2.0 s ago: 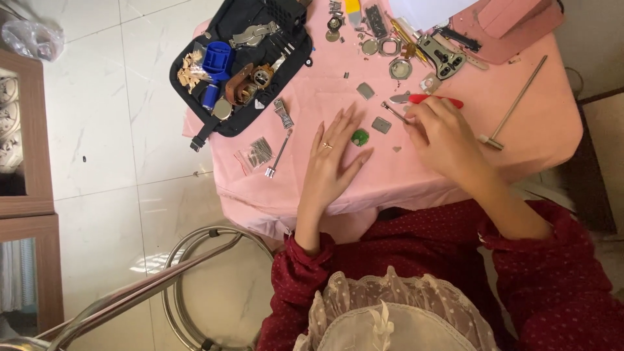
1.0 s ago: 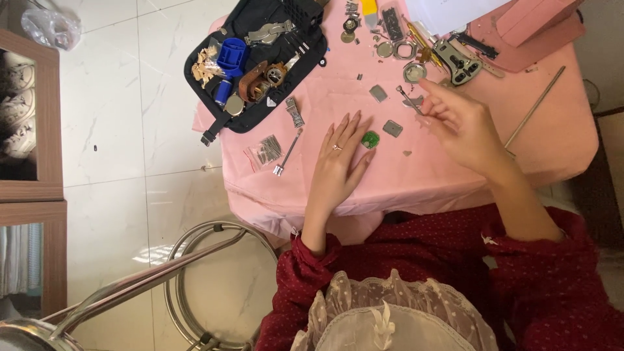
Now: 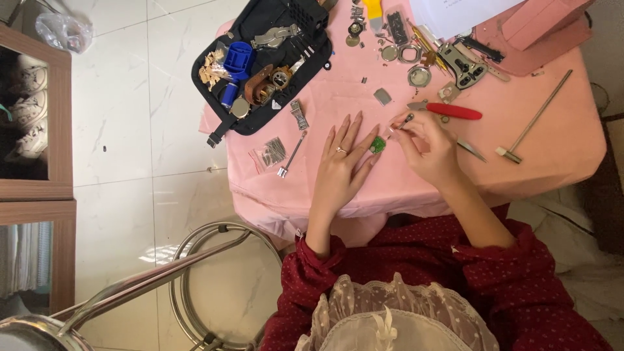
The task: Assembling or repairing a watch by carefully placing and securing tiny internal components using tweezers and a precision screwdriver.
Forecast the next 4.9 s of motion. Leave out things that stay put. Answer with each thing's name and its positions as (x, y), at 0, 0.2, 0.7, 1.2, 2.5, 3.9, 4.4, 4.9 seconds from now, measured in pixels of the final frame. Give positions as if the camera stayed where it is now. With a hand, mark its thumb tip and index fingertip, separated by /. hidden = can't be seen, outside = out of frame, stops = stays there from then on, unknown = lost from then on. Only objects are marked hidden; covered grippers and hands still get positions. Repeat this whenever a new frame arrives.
right hand: (396, 128)/(400, 119) (393, 129)/(399, 123) (387, 129)/(393, 123) (384, 131)/(386, 128) (385, 131)/(387, 127) (388, 128)/(390, 128) (387, 130)/(392, 132) (385, 131)/(393, 135)

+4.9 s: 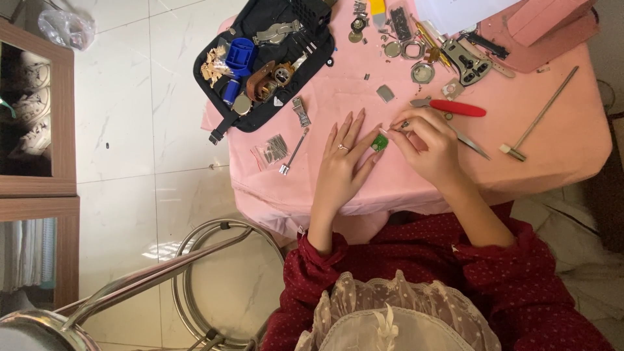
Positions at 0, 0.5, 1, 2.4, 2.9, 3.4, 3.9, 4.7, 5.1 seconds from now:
green round watch module: (379, 143) (379, 143) (379, 143) (379, 143) (379, 144) (378, 145) (375, 163) (356, 150) (336, 138)
left hand: (380, 156)/(382, 128) (380, 155)/(381, 129) (380, 155)/(381, 129) (379, 156)/(382, 129) (380, 156)/(381, 129) (380, 157)/(381, 132) (388, 166)/(368, 145) (366, 151)/(359, 132) (344, 150)/(333, 128)

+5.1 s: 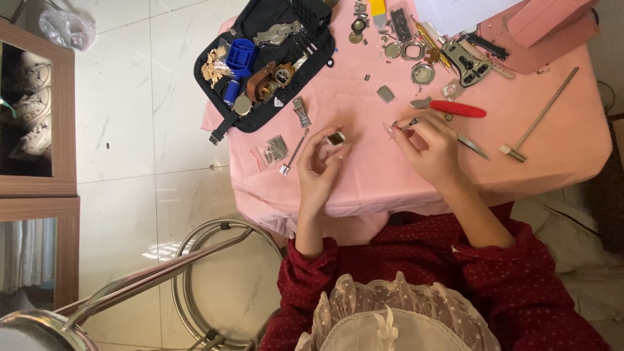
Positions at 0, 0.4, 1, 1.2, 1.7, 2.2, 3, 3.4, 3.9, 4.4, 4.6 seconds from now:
metal precision screwdriver: (404, 127) (405, 127) (405, 128) (406, 128) (407, 127) (408, 127) (390, 144) stops
green round watch module: (335, 138) (357, 152) (333, 157) (349, 152) (352, 137) (319, 126) (352, 124) stops
left hand: (344, 151)/(333, 129) (358, 158)/(356, 137) (346, 152)/(349, 148) (363, 159)/(365, 143) (371, 162)/(367, 129) (357, 156)/(347, 121) (359, 153)/(350, 125) (358, 152)/(354, 127) (359, 153)/(358, 130) (381, 171)/(378, 143) (388, 184)/(376, 151)
right hand: (391, 124)/(396, 127) (391, 125)/(397, 128) (391, 125)/(396, 128) (391, 125)/(397, 128) (391, 125)/(396, 127) (390, 126)/(396, 127) (378, 141)/(395, 148) (375, 136)/(392, 138) (377, 136)/(392, 134) (379, 148)/(374, 116) (381, 171)/(380, 133)

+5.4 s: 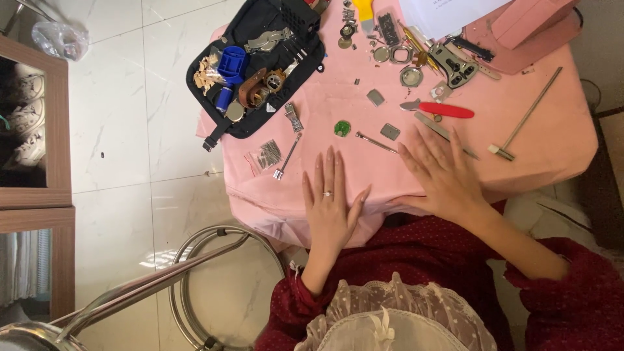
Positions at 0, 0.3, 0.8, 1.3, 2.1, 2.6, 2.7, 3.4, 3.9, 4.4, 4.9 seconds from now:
left hand: (369, 191)/(341, 155) (400, 189)/(383, 154) (396, 194)/(389, 172) (387, 198)/(388, 184) (388, 198)/(388, 186) (389, 199)/(388, 183) (377, 205)/(379, 191) (241, 209)/(226, 200) (245, 207)/(226, 200) (228, 188)/(196, 192) (360, 148)/(361, 133)
right hand: (394, 197)/(393, 147) (390, 187)/(372, 151) (393, 180)/(375, 160) (384, 190)/(370, 170) (385, 188)/(369, 171) (382, 181)/(372, 172) (381, 187)/(374, 177) (577, 119)/(570, 125) (584, 121)/(578, 129) (581, 106)/(561, 114) (392, 141)/(393, 140)

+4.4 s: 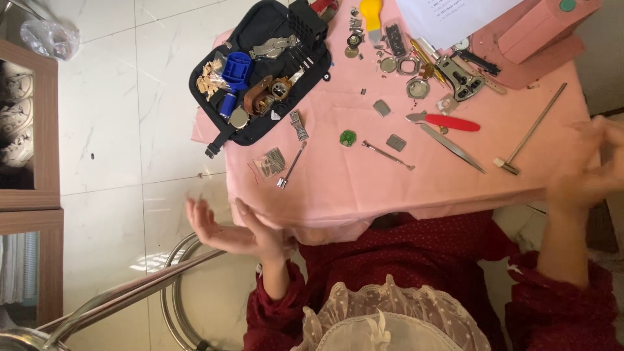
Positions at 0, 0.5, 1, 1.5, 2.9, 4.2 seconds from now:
green round watch module: (347, 138) (351, 142) (351, 145) (352, 149) (362, 163) (371, 178)
left hand: (234, 201)/(202, 206) (366, 160)/(368, 145) (353, 148)/(360, 135) (351, 153)/(356, 140) (369, 173)/(363, 155) (374, 179)/(376, 166)
right hand: (588, 126)/(567, 132) (398, 153)/(399, 152) (386, 155)/(386, 149) (369, 158)/(370, 145) (361, 167)/(366, 159) (370, 174)/(364, 168)

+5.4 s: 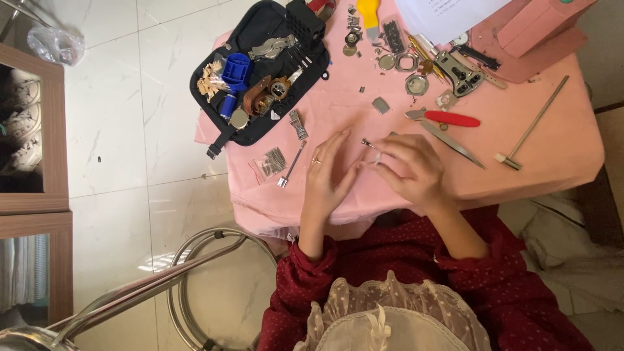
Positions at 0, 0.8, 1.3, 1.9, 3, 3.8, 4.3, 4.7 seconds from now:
green round watch module: (377, 158) (385, 148) (361, 169) (362, 169) (388, 142) (362, 166) (387, 147) (373, 156)
right hand: (372, 159)/(382, 144) (372, 157)/(381, 140) (363, 167)/(361, 156) (362, 168)/(363, 153) (373, 152)/(379, 137) (369, 162)/(365, 149) (375, 154)/(379, 139) (370, 156)/(374, 141)

